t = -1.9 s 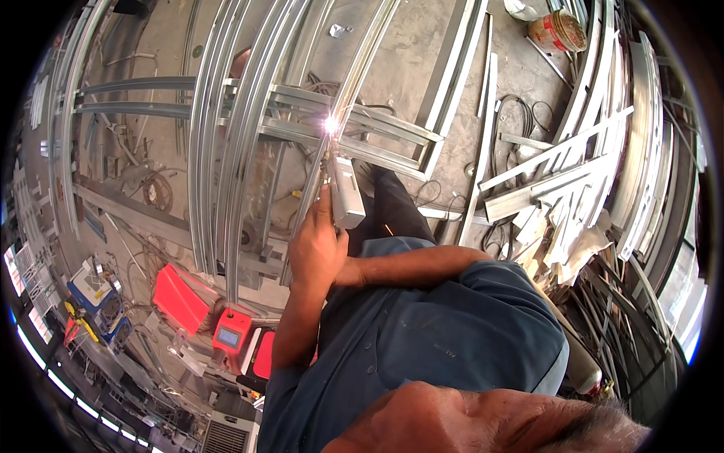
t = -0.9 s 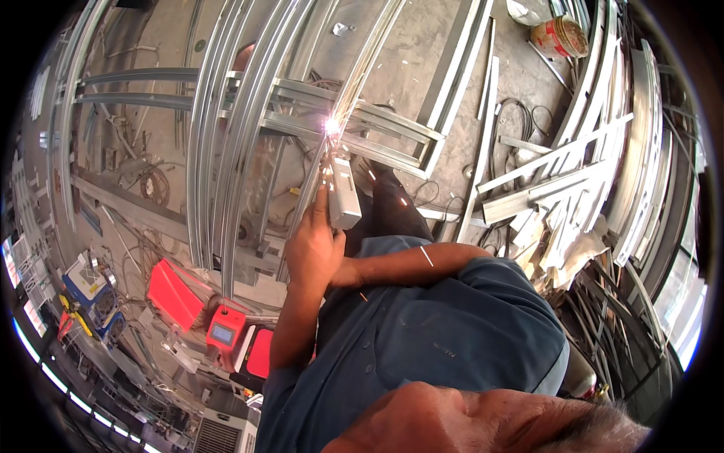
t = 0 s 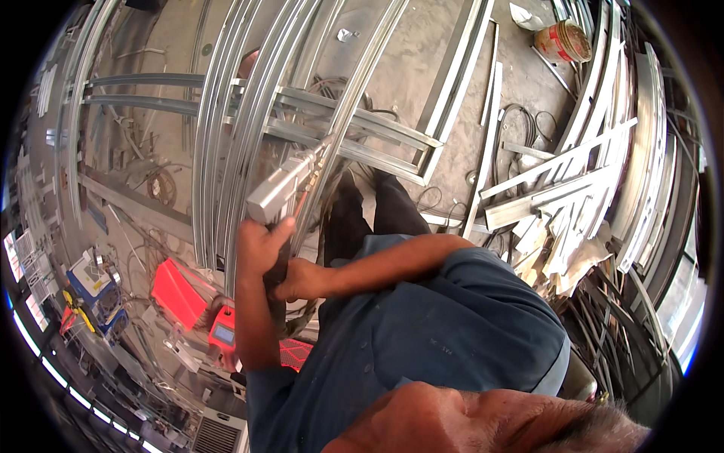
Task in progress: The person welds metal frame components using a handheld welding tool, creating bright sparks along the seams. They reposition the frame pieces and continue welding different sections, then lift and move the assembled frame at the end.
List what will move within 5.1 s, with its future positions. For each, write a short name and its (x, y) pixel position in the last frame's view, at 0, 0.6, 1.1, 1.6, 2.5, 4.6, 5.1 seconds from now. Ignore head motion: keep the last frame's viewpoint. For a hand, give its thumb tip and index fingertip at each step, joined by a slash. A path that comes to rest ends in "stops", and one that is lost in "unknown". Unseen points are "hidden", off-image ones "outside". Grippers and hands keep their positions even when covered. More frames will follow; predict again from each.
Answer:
silver handheld laser welding gun: (283, 187) (282, 155) (280, 153) (281, 157) (280, 163) (337, 4) (345, 4)
left hand: (290, 219)/(286, 209) (278, 187)/(283, 174) (274, 182)/(280, 171) (277, 187)/(281, 173) (275, 194)/(281, 184) (349, 17)/(348, 19) (355, 10)/(357, 12)
right hand: (274, 298)/(275, 292) (245, 256)/(245, 246) (240, 251)/(243, 243) (240, 253)/(241, 245) (243, 260)/(243, 252) (301, 104)/(307, 104) (296, 89)/(304, 93)

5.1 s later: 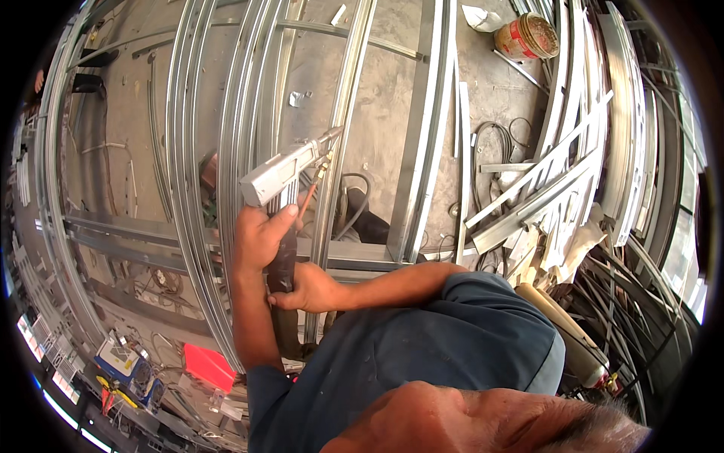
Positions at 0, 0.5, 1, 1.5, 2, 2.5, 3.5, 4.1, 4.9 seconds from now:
silver handheld laser welding gun: (279, 172) (280, 172) (280, 173) (280, 175) (280, 179) (280, 182) (297, 209) (364, 196) (366, 191)
left hand: (293, 206)/(295, 190) (293, 207)/(294, 194) (292, 208)/(295, 197) (291, 211)/(293, 202) (291, 214)/(293, 198) (291, 216)/(292, 199) (316, 252)/(291, 209) (369, 236)/(342, 190) (369, 231)/(341, 183)
right hand: (272, 301)/(278, 283) (271, 298)/(276, 280) (270, 299)/(276, 280) (270, 300)/(275, 283) (272, 302)/(277, 288) (273, 301)/(278, 289) (298, 324)/(289, 304) (344, 311)/(324, 297) (346, 307)/(320, 291)

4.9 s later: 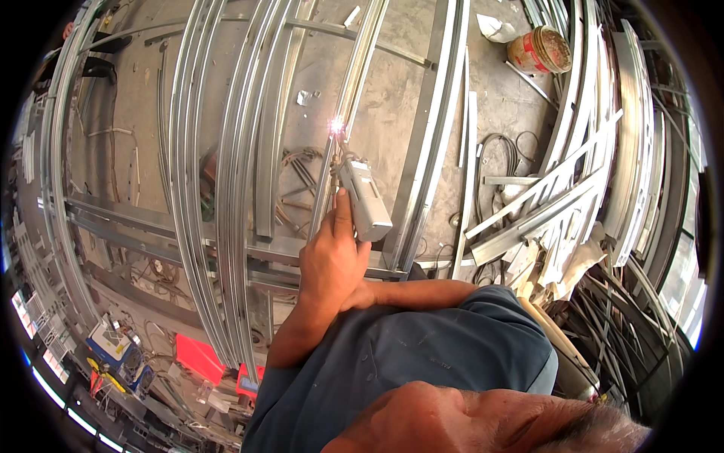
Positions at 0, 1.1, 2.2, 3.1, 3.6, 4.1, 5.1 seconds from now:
silver handheld laser welding gun: (364, 197) (367, 200) (386, 226) (370, 323) (494, 223) (526, 70) (425, 12)
left hand: (363, 238)/(339, 188) (364, 242)/(340, 192) (377, 271)/(355, 218) (387, 366)/(381, 356) (500, 270)/(485, 228) (546, 129)/(537, 59) (426, 47)/(403, 3)
right hand: (336, 311)/(312, 293) (336, 315)/(315, 296) (338, 322)/(319, 308) (375, 385)/(357, 369) (461, 327)/(436, 310) (495, 205)/(468, 189) (508, 135)/(504, 141)

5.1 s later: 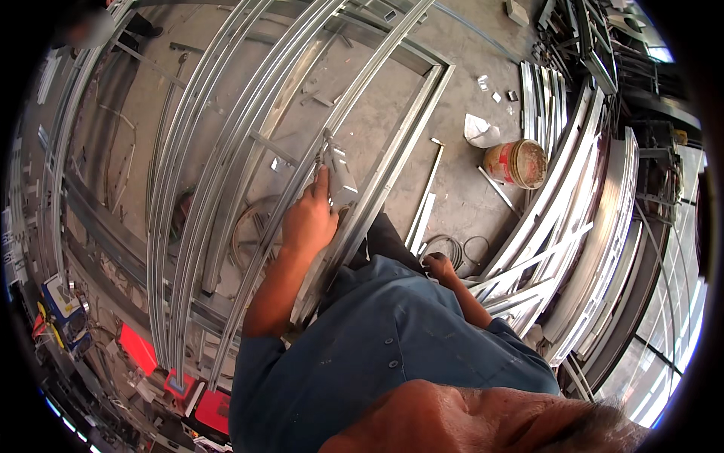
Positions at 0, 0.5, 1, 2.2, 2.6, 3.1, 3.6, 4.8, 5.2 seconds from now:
silver handheld laser welding gun: (339, 176) (341, 175) (337, 174) (331, 177) (329, 177) (245, 119) (287, 117) stops
left hand: (330, 210)/(320, 167) (330, 210)/(321, 167) (327, 209)/(317, 166) (324, 213)/(312, 169) (322, 216)/(309, 171) (262, 163)/(254, 135) (282, 152)/(289, 132) (283, 151)/(291, 139) (285, 155)/(293, 139)
right hand: (426, 259)/(423, 262) (425, 260)/(423, 264) (424, 260)/(423, 263) (423, 256)/(422, 259) (423, 247)/(420, 252) (421, 128)/(421, 140) (415, 121)/(425, 138) (417, 119)/(426, 138) unknown

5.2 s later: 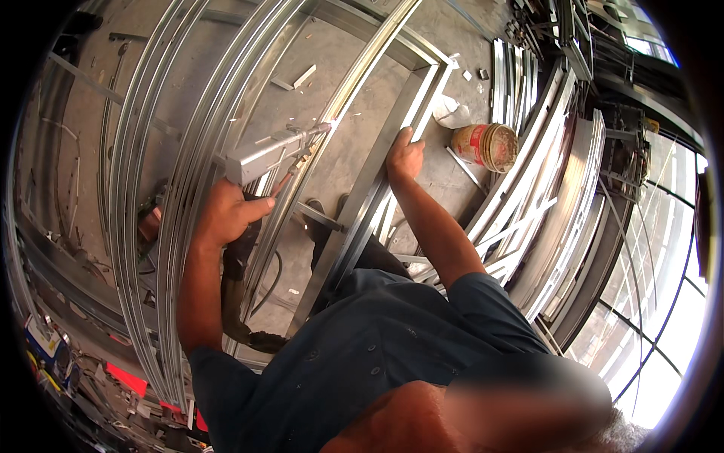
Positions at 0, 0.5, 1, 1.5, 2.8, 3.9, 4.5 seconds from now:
silver handheld laser welding gun: (266, 156) (267, 159) (265, 163) (254, 105) (318, 61) (316, 63) (308, 64)
left hand: (268, 203)/(272, 176) (269, 207)/(269, 181) (268, 209)/(270, 185) (265, 162)/(263, 119) (317, 102)/(320, 95) (316, 105)/(320, 97) (311, 111)/(312, 89)

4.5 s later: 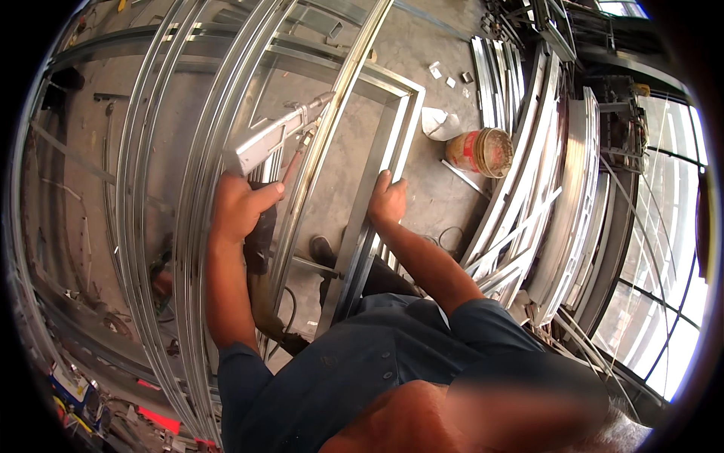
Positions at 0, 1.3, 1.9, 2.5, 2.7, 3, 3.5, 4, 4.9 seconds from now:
silver handheld laser welding gun: (268, 140) (373, 126) (373, 128) (371, 126) (370, 126) (368, 127) (366, 130) (365, 131) (297, 4)
left hand: (279, 190)/(278, 163) (375, 167)/(355, 114) (377, 165)/(355, 114) (375, 164)/(352, 113) (374, 163)/(351, 112) (373, 164)/(349, 114) (373, 165)/(348, 117) (374, 165)/(348, 120) (316, 35)/(302, 21)
right hand: (386, 173)/(398, 181) (415, 86)/(403, 104) stops

